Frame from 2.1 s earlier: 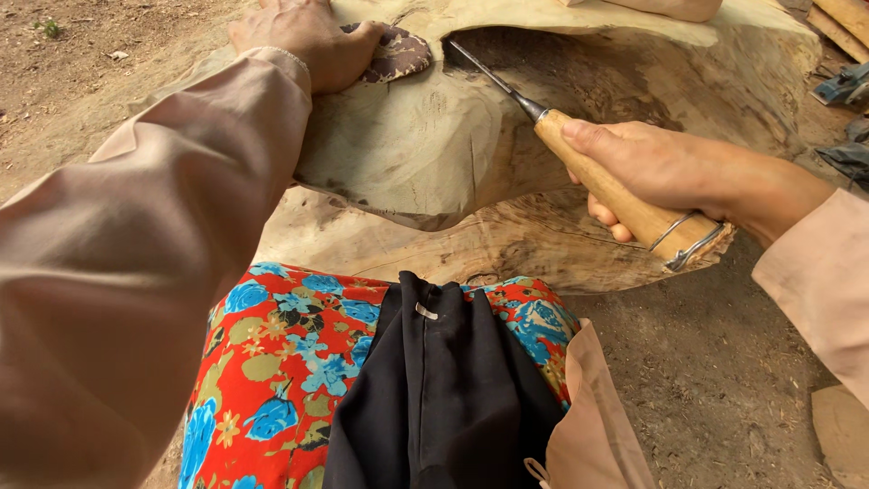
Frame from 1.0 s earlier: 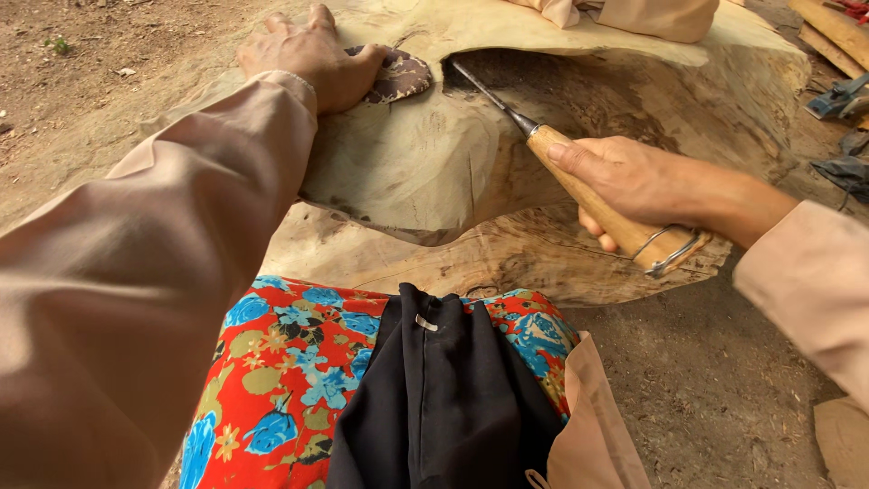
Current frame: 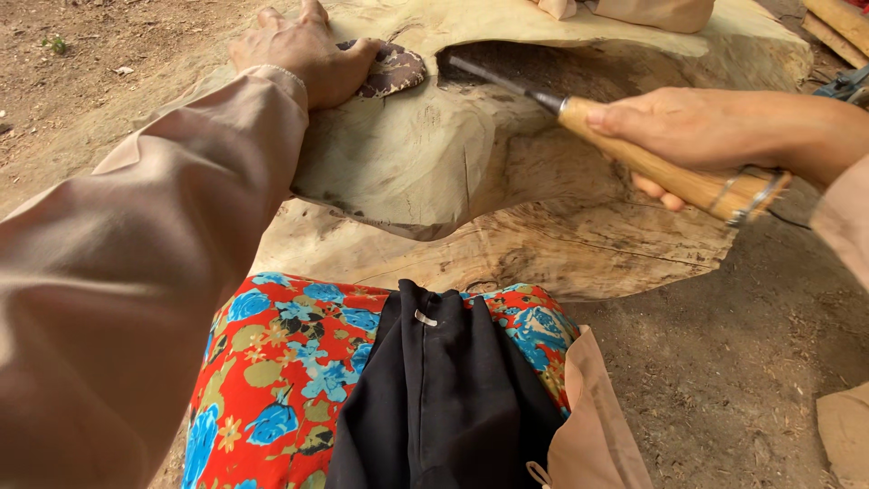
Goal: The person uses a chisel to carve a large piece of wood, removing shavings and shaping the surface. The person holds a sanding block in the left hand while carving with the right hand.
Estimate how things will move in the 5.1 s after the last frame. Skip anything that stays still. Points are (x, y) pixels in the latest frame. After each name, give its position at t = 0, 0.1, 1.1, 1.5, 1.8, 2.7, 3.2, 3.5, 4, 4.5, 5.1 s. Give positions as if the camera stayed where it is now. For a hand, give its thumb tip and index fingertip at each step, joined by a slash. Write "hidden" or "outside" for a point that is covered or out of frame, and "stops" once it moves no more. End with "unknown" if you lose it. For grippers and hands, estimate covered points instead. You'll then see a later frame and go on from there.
wooden-handled chisel: (603, 130) (589, 129) (570, 144) (574, 159) (568, 156) (561, 153) (560, 151) (560, 152) (559, 152) (565, 166) (560, 161)
right hand: (573, 126)/(596, 162) (573, 118)/(585, 148) (540, 124)/(573, 168) (564, 138)/(579, 175) (550, 137)/(578, 183) (541, 135)/(557, 180) (544, 133)/(563, 178) (538, 129)/(563, 182) (540, 132)/(563, 184) (539, 153)/(571, 195) (538, 140)/(565, 192)

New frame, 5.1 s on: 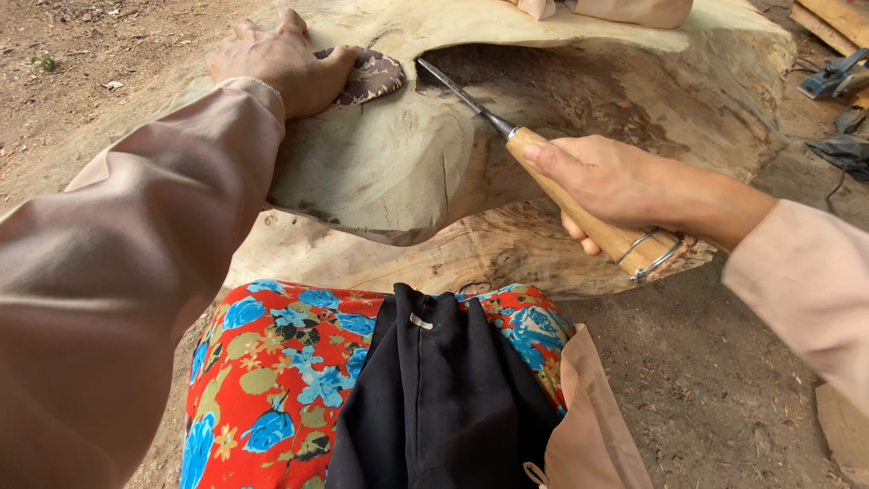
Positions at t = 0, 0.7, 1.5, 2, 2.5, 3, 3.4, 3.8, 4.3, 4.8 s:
wooden-handled chisel: (545, 162) (546, 164) (598, 142) (578, 122) (625, 117) (604, 106) (634, 99) (629, 101) (620, 100) (621, 95)
left hand: (353, 54)/(292, 26) (350, 50)/(292, 24) (355, 51)/(291, 23) (354, 48)/(292, 22) (353, 48)/(292, 12) (363, 45)/(308, 29) (363, 50)/(297, 13) (369, 50)/(299, 11) (366, 49)/(303, 8) (370, 45)/(310, 24)
right hand: (521, 141)/(552, 191) (516, 147)/(548, 189) (588, 124)/(620, 175) (563, 101)/(597, 157) (618, 127)/(645, 130) (605, 126)/(581, 74) (631, 123)/(599, 80) (612, 114)/(590, 79) (623, 112)/(594, 75) (621, 106)/(599, 74)

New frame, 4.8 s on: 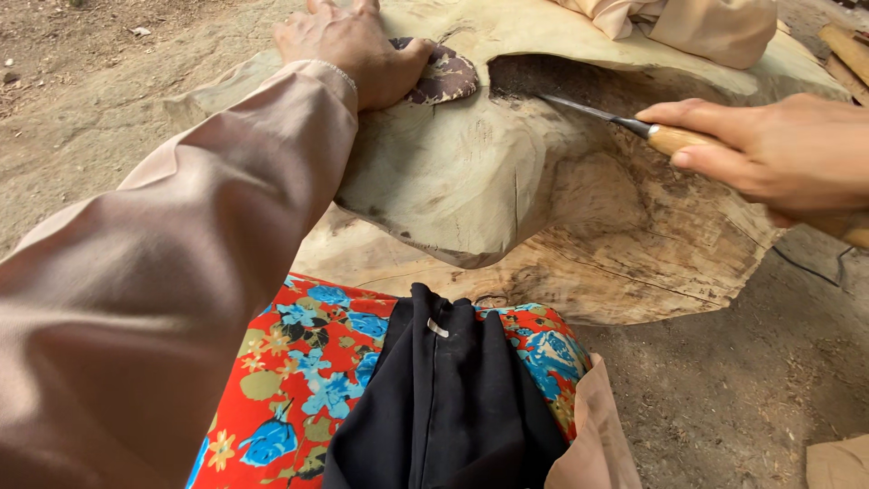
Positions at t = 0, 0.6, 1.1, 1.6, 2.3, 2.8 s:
wooden-handled chisel: (686, 144) (699, 143) (673, 153) (684, 152) (688, 140) (645, 143)
left hand: (428, 47)/(366, 12) (433, 41)/(376, 26) (426, 44)/outside (426, 44)/outside (429, 39)/outside (432, 33)/(370, 2)
right hand: (686, 157)/(664, 117) (677, 154)/(658, 115) (672, 157)/(658, 118) (667, 157)/(651, 119) (673, 151)/(661, 115) (636, 146)/(628, 110)

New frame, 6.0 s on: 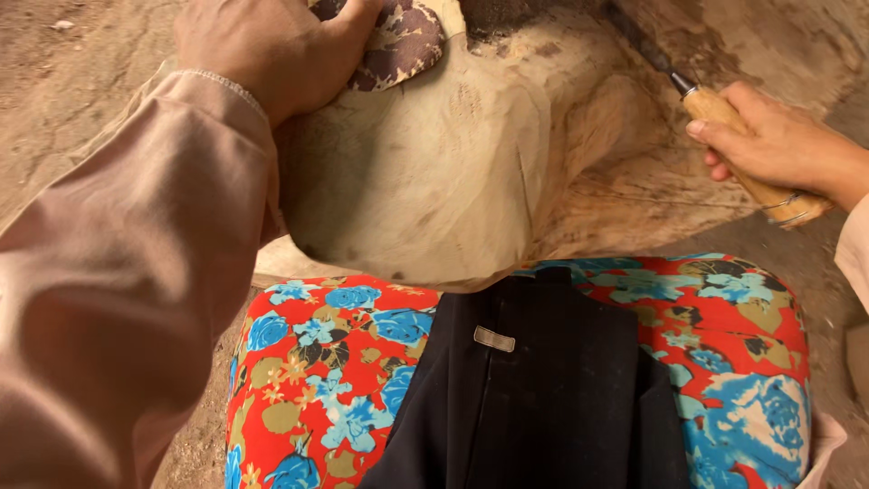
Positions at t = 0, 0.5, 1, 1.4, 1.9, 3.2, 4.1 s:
wooden-handled chisel: (709, 109) (612, 63) (609, 55) (588, 57) (583, 63) (585, 55) (579, 65)
right hand: (688, 121)/(707, 121) (604, 49)/(612, 76) (582, 43)/(593, 70) (574, 53)/(589, 85) (565, 70)/(587, 56) (581, 40)/(594, 68) (595, 122)/(590, 82)

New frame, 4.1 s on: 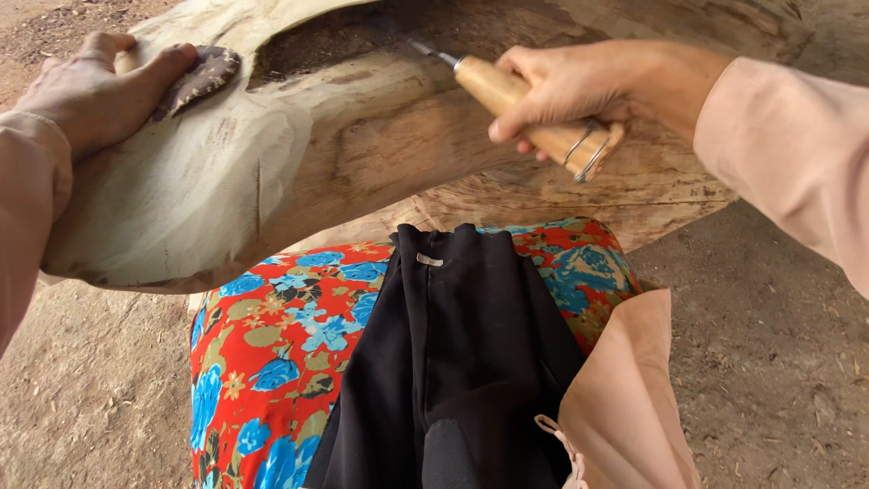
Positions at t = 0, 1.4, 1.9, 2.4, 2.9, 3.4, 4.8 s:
wooden-handled chisel: (486, 82) (468, 92) (478, 91) (483, 84) (496, 84) (489, 75) (473, 61)
right hand: (511, 133)/(508, 96) (478, 106)/(510, 116) (473, 94)/(506, 121) (472, 92)/(516, 122) (491, 92)/(531, 116) (479, 78)/(520, 113) (476, 62)/(509, 111)

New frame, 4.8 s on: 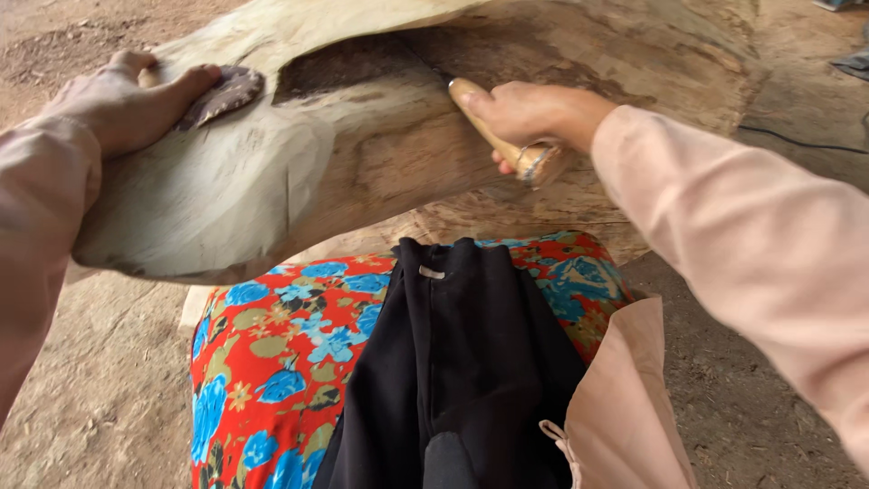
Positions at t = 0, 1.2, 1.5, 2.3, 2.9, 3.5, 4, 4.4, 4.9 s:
wooden-handled chisel: (466, 95) (470, 104) (461, 111) (465, 112) (466, 107) (455, 107) (476, 105) (484, 98) (463, 100)
right hand: (469, 96)/(498, 140) (468, 98)/(504, 152) (464, 115)/(504, 153) (458, 113)/(505, 163) (463, 100)/(493, 139) (467, 93)/(482, 143) (475, 96)/(494, 136) (476, 95)/(497, 120) (469, 89)/(489, 142)

